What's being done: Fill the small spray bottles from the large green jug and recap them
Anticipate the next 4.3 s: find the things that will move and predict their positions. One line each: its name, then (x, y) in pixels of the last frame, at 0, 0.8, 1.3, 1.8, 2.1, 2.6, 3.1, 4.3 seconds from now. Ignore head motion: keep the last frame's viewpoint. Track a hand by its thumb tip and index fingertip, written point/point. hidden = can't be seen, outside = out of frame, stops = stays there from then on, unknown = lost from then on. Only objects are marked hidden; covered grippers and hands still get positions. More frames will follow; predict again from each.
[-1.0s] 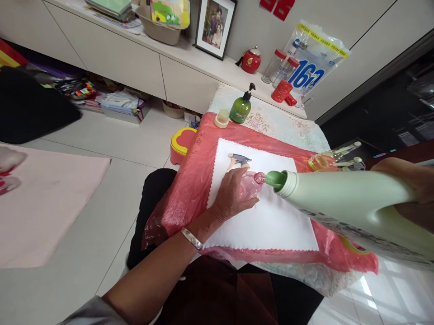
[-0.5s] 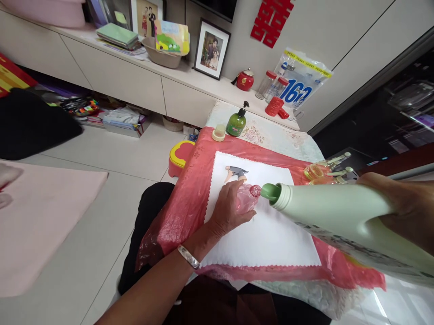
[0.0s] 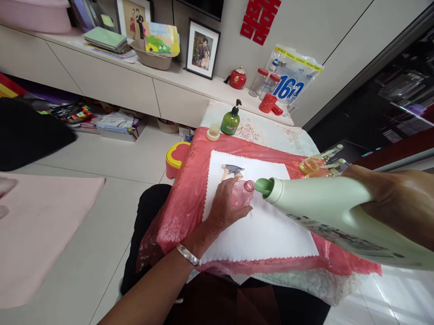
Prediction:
large pale green detergent jug: hidden (313, 158) (290, 162) (301, 163) stops
grey and pink trigger spray head: (232, 171) (232, 171) (232, 171) (232, 171) (231, 170) (235, 172) (361, 175) (264, 183)
left hand: (249, 207)/(239, 178) (248, 205)/(233, 178) (252, 207)/(233, 177) (249, 202)/(233, 179) (245, 200)/(229, 178) (244, 201)/(232, 180) (251, 205)/(238, 182) (251, 205)/(239, 182)

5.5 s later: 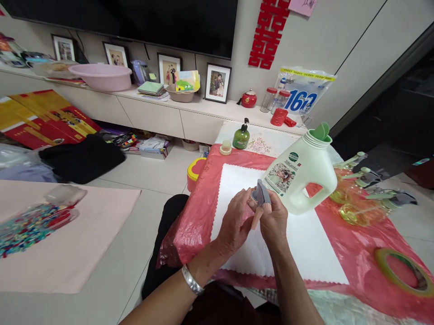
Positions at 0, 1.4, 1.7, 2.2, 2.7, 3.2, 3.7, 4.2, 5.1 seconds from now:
grey and pink trigger spray head: (262, 196) (252, 189) (254, 190) (254, 187) (256, 190) (256, 188) (258, 191) (258, 192) (255, 188)
left hand: (256, 215)/(250, 191) (252, 217)/(247, 196) (254, 217)/(250, 194) (253, 217)/(247, 194) (254, 217)/(248, 194) (253, 216)/(248, 193) (253, 216)/(250, 193) (264, 211)/(253, 191) (258, 200)/(248, 188)

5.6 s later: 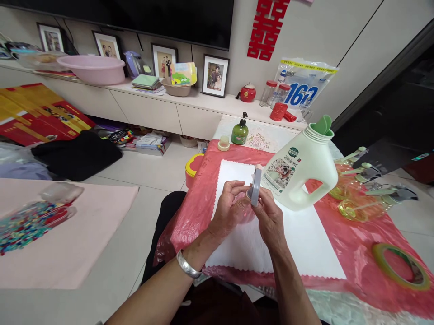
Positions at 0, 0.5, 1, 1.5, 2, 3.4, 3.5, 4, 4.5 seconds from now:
left hand: (254, 195)/(242, 186) (245, 193)/(249, 192) (259, 201)/(247, 191) (256, 199)/(250, 192) (252, 196)/(249, 192) (253, 198)/(248, 192) (252, 197)/(248, 192) (250, 193)/(246, 188) (249, 193)/(244, 191)

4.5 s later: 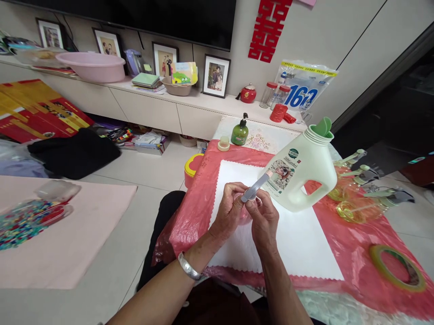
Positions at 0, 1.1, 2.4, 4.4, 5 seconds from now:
clear pink spray bottle: (244, 211) (254, 224) hidden hidden (356, 232)
grey and pink trigger spray head: (255, 188) (297, 181) hidden hidden hidden
dark green pump bottle: (239, 134) (239, 134) (239, 134) (238, 135) (239, 163)
left hand: (249, 193)/(244, 191) (241, 234)/(251, 209) (240, 219)/(241, 211) (243, 128)/(240, 123) (246, 153)/(240, 148)
right hand: (246, 200)/(248, 192) (276, 253)/(260, 196) unknown

